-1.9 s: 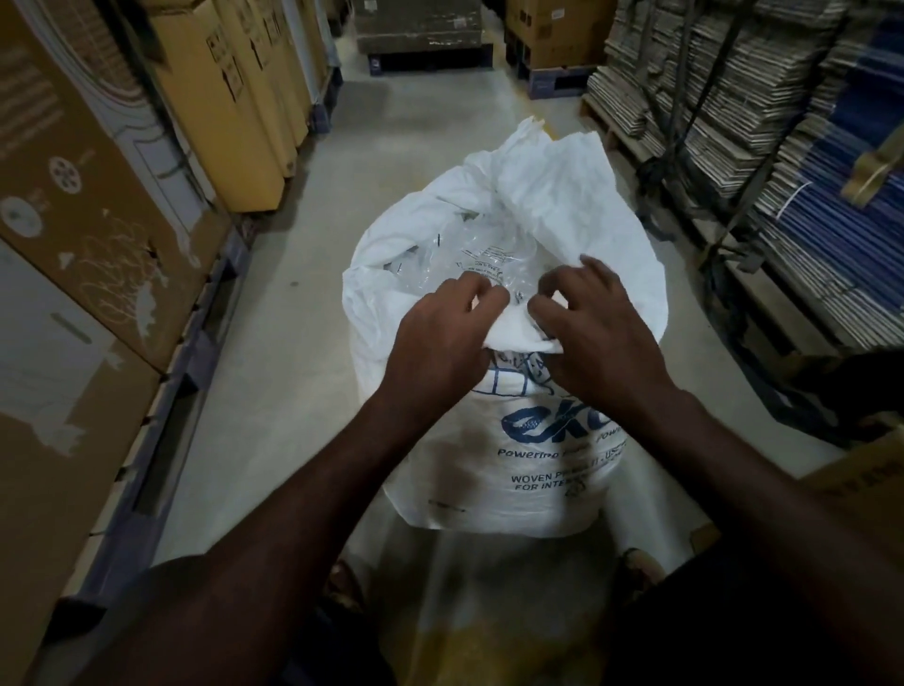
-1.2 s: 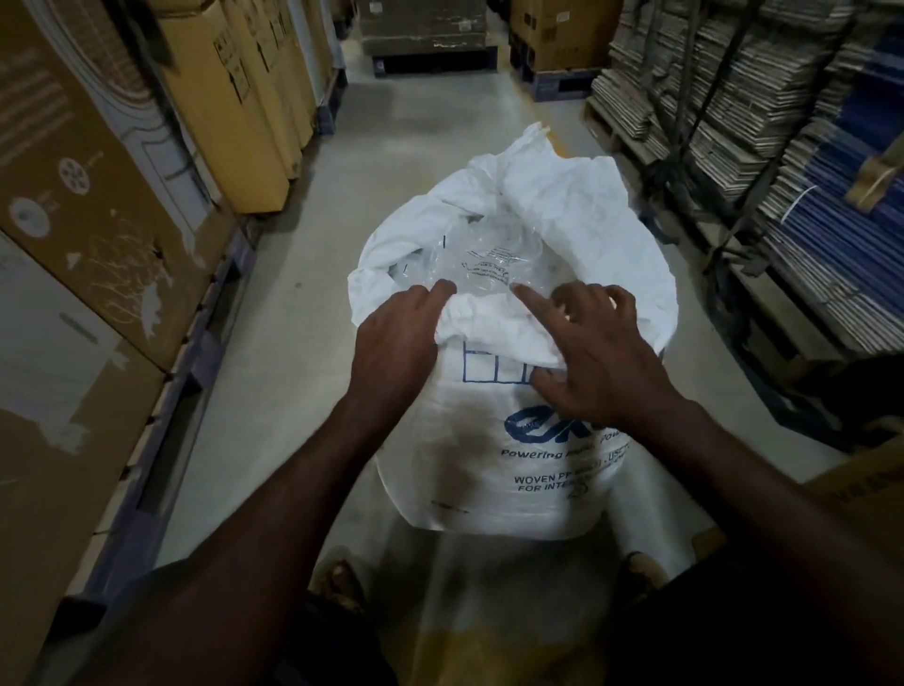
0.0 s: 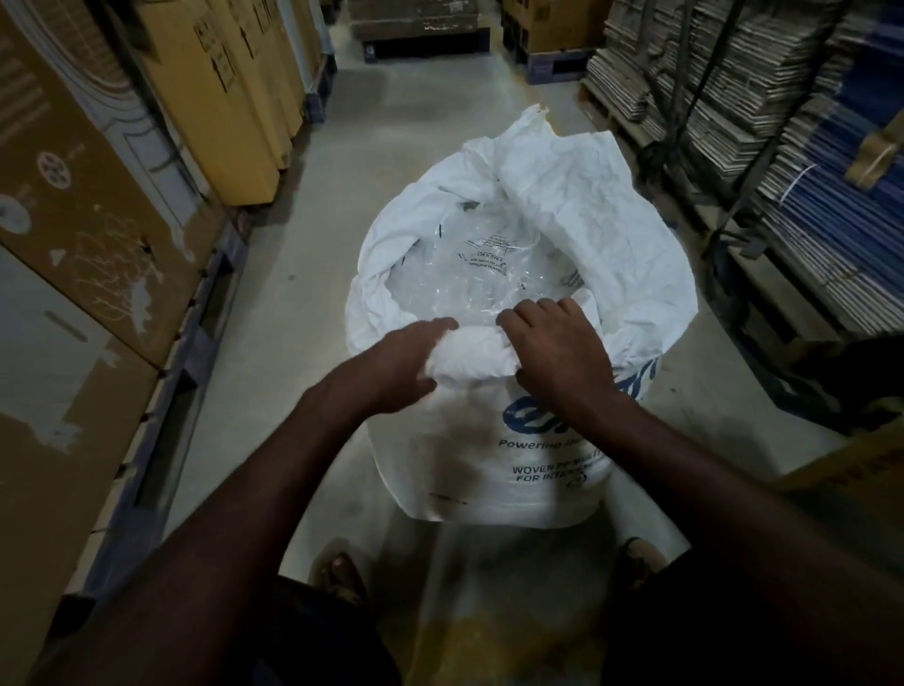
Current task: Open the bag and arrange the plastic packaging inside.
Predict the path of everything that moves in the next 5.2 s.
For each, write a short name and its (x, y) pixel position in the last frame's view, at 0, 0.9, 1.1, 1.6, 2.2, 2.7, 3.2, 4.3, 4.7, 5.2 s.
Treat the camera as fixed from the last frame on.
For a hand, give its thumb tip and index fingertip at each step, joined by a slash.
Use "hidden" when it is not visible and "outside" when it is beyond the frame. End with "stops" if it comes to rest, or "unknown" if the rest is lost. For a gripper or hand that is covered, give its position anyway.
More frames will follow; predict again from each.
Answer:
white woven sack of plastic packaging: (514, 322) (515, 322) (510, 320) (506, 331) (498, 330) (505, 341) (548, 375) (552, 366) (560, 364) (545, 367)
left hand: (436, 391)/(453, 332) (472, 380)/(484, 323) (466, 349)/(480, 331) (518, 381)/(505, 326) (490, 372)/(523, 351) (544, 350)/(542, 331) (479, 346)/(491, 330) (505, 353)/(513, 319) (497, 360)/(530, 308) (502, 394)/(505, 351)
right hand: (536, 359)/(517, 337) (525, 353)/(502, 334) (502, 378)/(485, 334) (572, 335)/(567, 319) (559, 295)/(549, 283) (675, 331)/(674, 311) (627, 443)/(632, 430) (574, 346)/(552, 324) (586, 350)/(549, 331) (528, 415)/(507, 363)

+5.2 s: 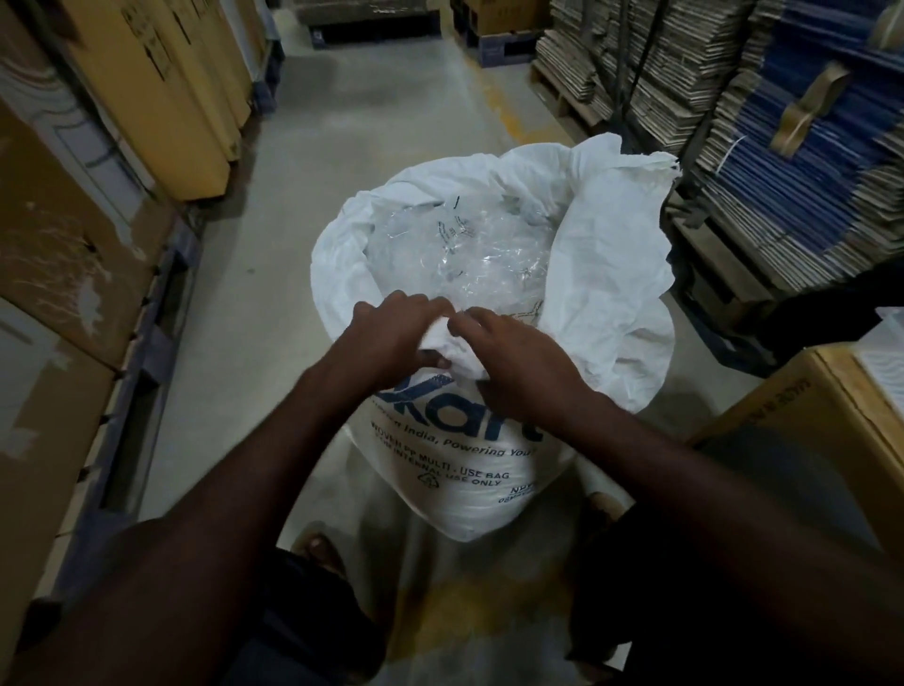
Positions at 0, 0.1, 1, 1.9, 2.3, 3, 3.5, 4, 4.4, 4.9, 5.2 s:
white woven sack of plastic packaging: (489, 328) (489, 329) (485, 330) (453, 327) (449, 327) (459, 334) (449, 337) (448, 339) (452, 341) (454, 339) (436, 339)
left hand: (451, 357)/(452, 317) (445, 348)/(446, 329) (437, 358)/(423, 325) (408, 323)/(403, 295) (430, 369)/(428, 296) (465, 376)/(461, 293) (456, 370)/(458, 298) (422, 393)/(446, 343) (435, 403)/(441, 327) (462, 402)/(473, 372) (400, 340)/(397, 337)
right hand: (475, 374)/(452, 326) (463, 404)/(443, 318) (479, 380)/(492, 326) (503, 380)/(495, 325) (519, 287)/(495, 287) (512, 345)/(498, 329) (499, 407)/(487, 327) (511, 356)/(494, 343) (537, 382)/(503, 330) (576, 372)/(554, 331) (541, 348)/(546, 305)

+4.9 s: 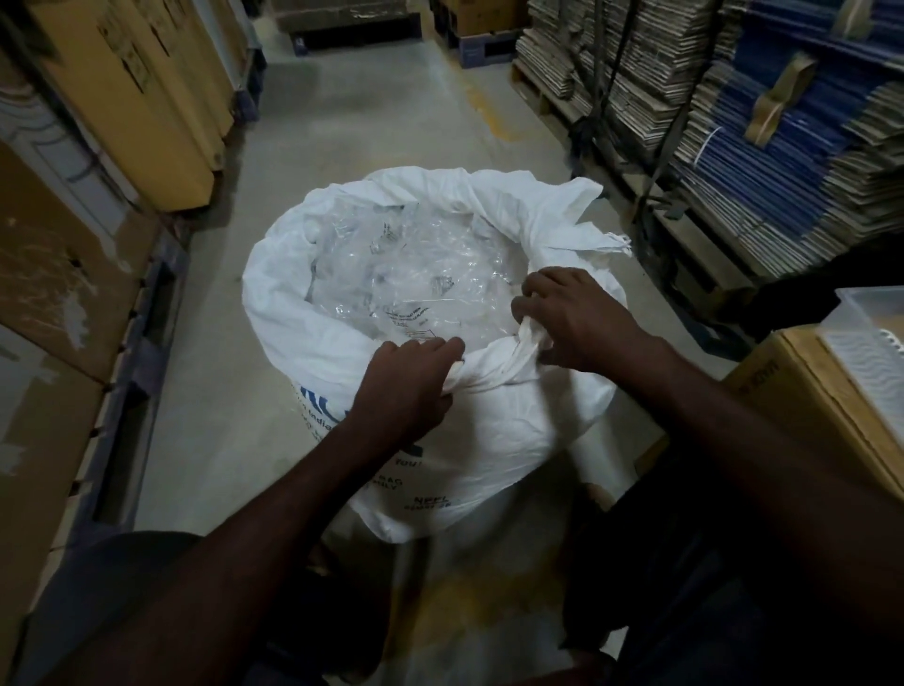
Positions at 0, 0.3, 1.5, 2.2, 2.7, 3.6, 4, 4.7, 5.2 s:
white woven sack of plastic packaging: (431, 337) (411, 337) (402, 347) (394, 349) (392, 353) (381, 349) (355, 352) (362, 352) (355, 353)
left hand: (440, 398)/(449, 368) (376, 340)/(372, 337) (451, 384)/(433, 330) (388, 379)/(411, 363) (442, 380)/(429, 369) (356, 320)/(381, 301) (381, 405)/(385, 336) (380, 353)/(360, 336) (377, 371)/(385, 348)
right hand: (551, 364)/(528, 325) (515, 342)/(518, 299) (508, 314)/(485, 287) (480, 378)/(459, 342) (473, 359)/(451, 309) (491, 319)/(515, 292) (413, 342)/(406, 336) (453, 339)/(423, 294) (443, 363)/(398, 330)

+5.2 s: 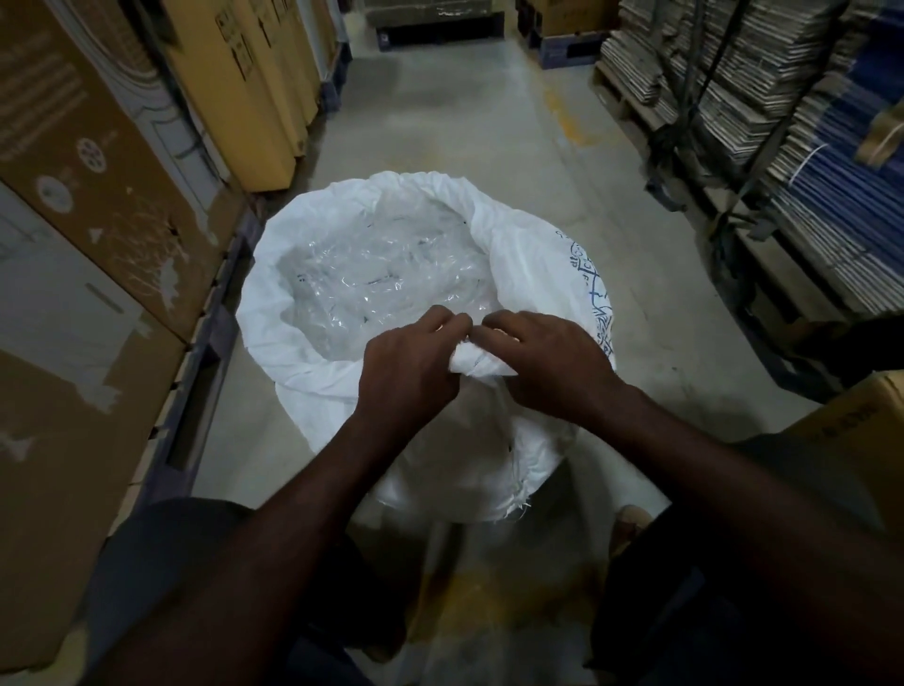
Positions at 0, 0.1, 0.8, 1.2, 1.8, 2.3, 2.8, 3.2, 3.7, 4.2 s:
white woven sack of plastic packaging: (427, 341) (427, 339) (431, 344) (442, 350) (434, 357) (410, 340) (404, 330) (389, 329) (389, 332) (387, 337)
left hand: (445, 361)/(456, 339) (431, 360)/(449, 334) (469, 370)/(473, 352) (490, 408)/(503, 376) (515, 472)/(504, 417) (451, 350)/(462, 314) (394, 387)/(410, 324) (356, 359)/(375, 327) (413, 379)/(406, 369) (415, 380)/(408, 340)
right hand: (510, 361)/(471, 324) (503, 371)/(475, 321) (518, 350)/(506, 318) (522, 396)/(514, 358) (565, 401)/(503, 366) (594, 364)/(592, 347) (465, 328)/(448, 325) (470, 384)/(425, 348) (459, 343)/(436, 329) (466, 349)/(460, 327)

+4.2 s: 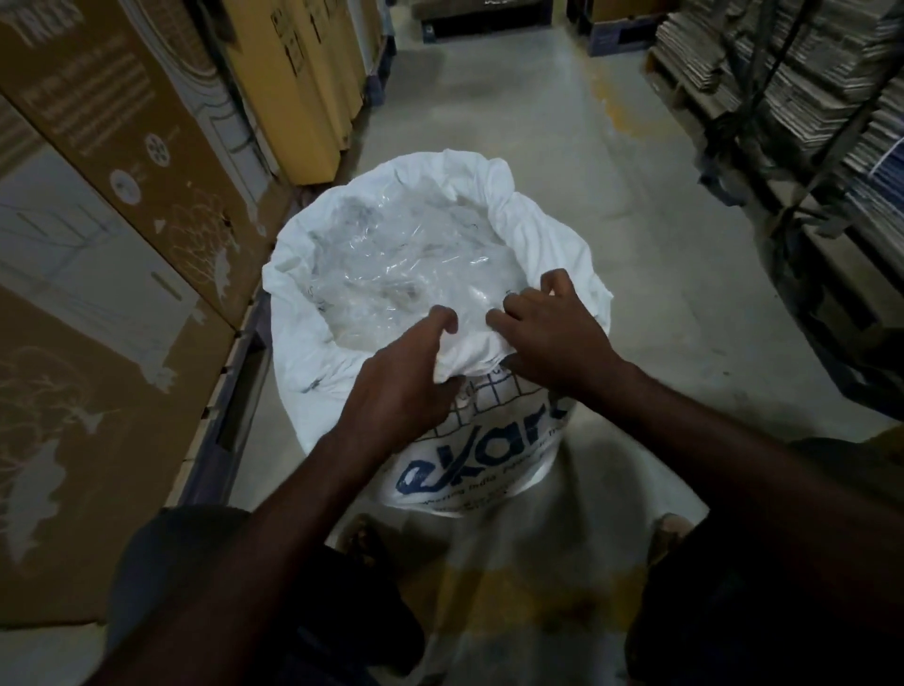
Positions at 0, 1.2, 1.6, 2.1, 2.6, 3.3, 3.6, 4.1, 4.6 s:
white woven sack of plastic packaging: (434, 331) (422, 343) (411, 339) (418, 341) (421, 337) (429, 337) (425, 334) (416, 352) (415, 342)
left hand: (461, 375)/(455, 335) (496, 402)/(485, 368) (479, 418)/(495, 386) (507, 442)/(512, 419) (511, 451)/(521, 417) (514, 455)/(528, 419) (506, 466)/(520, 402) (422, 485)/(427, 411) (404, 464)/(408, 427)
right hand: (513, 345)/(507, 323) (520, 369)/(499, 325) (534, 324)/(541, 285) (548, 305)/(528, 270) (585, 288)/(563, 230) (564, 237)/(555, 223) (529, 252)/(527, 218) (464, 479)/(457, 417) (467, 398)/(466, 399)

